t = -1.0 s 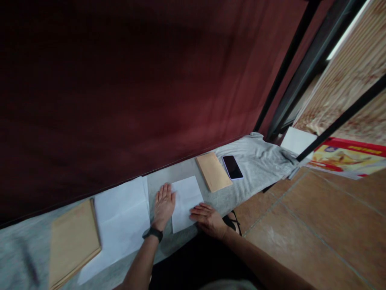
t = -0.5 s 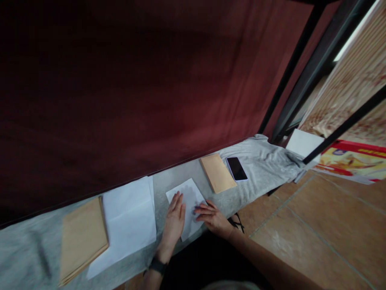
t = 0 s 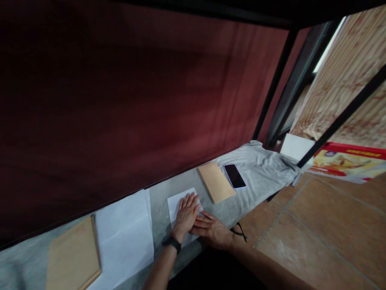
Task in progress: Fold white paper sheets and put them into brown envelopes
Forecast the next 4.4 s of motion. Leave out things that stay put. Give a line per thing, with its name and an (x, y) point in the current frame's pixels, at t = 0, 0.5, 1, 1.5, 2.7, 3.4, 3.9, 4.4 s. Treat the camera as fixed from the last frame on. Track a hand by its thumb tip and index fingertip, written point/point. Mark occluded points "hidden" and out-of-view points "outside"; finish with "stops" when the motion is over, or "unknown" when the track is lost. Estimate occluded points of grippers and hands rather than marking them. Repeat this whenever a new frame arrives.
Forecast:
left hand: (197, 207)/(198, 197) (198, 203)/(199, 195) (195, 203)/(195, 193) (183, 222)/(182, 209) (174, 254)/(180, 239) (172, 255)/(180, 238) (170, 252)/(179, 235) (172, 232)/(174, 233)
right hand: (199, 240)/(188, 234) (197, 235)/(188, 231) (198, 237)/(189, 227) (198, 237)/(190, 227) (210, 232)/(201, 228) (212, 230)/(201, 225) (210, 227)/(202, 224) (202, 214)/(202, 218)

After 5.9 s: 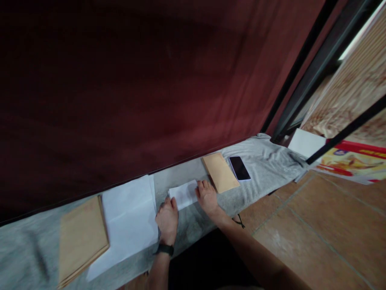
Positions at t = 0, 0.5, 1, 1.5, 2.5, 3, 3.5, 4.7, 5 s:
left hand: (173, 201)/(170, 203) (173, 200)/(170, 203) (173, 200)/(170, 203) (188, 200)/(185, 192) (189, 204)/(186, 192) (185, 208)/(185, 194) (184, 201)/(176, 192) (186, 209)/(178, 197) (182, 211)/(179, 197)
right hand: (197, 190)/(196, 185) (188, 204)/(187, 192) (191, 202)/(189, 191) (193, 202)/(189, 191) (199, 196)/(199, 185) (182, 199)/(179, 190) (191, 196)/(192, 184) (201, 193)/(201, 182) (185, 208)/(184, 196)

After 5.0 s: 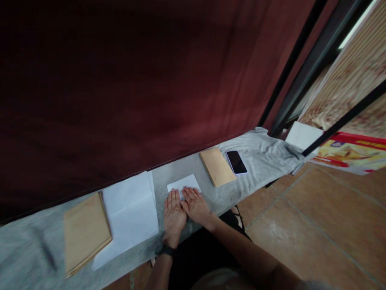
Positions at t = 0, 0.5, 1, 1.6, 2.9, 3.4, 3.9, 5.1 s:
left hand: (180, 204)/(177, 192) (175, 197)/(169, 190) (170, 189)/(170, 185) (175, 199)/(167, 187) (193, 209)/(188, 195) (194, 212)/(188, 197) (185, 199)/(181, 187) (180, 198)/(171, 189)
right hand: (183, 202)/(182, 190) (191, 199)/(193, 186) (193, 191)/(189, 188) (193, 200)/(187, 202) (189, 198)/(186, 188) (193, 196)/(191, 185) (192, 196)/(191, 185) (192, 189)/(193, 178)

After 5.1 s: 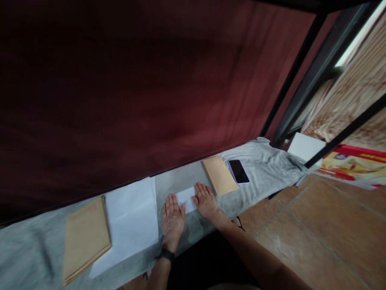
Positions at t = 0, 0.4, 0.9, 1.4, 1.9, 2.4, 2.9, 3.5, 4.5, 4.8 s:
left hand: (182, 206)/(173, 197) (177, 217)/(172, 205) (177, 218)/(176, 207) (177, 210)/(173, 202) (174, 201)/(174, 196) (177, 209)/(166, 201) (171, 208)/(166, 192) (192, 217)/(188, 204) (190, 218)/(190, 205) (178, 207)/(172, 197)
right hand: (194, 197)/(195, 186) (194, 198)/(195, 186) (195, 198)/(196, 186) (195, 197)/(196, 186) (189, 202)/(182, 195) (199, 195)/(198, 197) (203, 207)/(203, 212) (193, 221)/(191, 206) stops

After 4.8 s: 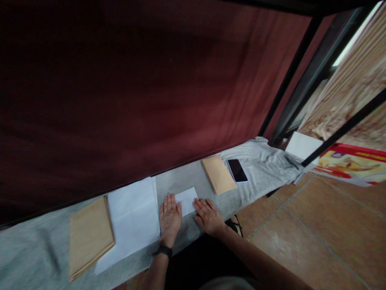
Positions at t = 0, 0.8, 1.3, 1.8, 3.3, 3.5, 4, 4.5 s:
folded white paper sheet: (185, 202) (182, 202) (191, 190) (189, 203) stops
right hand: (195, 219)/(192, 205) (195, 218)/(193, 203) (197, 199)/(191, 202) (200, 211)/(197, 216) (182, 209)/(177, 202) (182, 208)/(178, 200) (197, 204)/(195, 192) (196, 204)/(195, 191)

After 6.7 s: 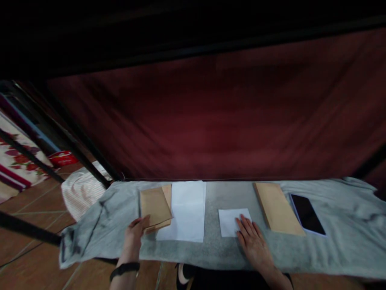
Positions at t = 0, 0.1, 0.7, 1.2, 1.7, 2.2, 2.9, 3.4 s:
brown envelope: (155, 207) (159, 208) (165, 209) (171, 211) stops
right hand: (239, 235)/(237, 220) (238, 234)/(236, 220) (238, 232)/(236, 218) (237, 231)/(236, 218) (240, 223)/(241, 211) (239, 229)/(241, 216) (243, 231)/(246, 216) (243, 230)/(246, 217)

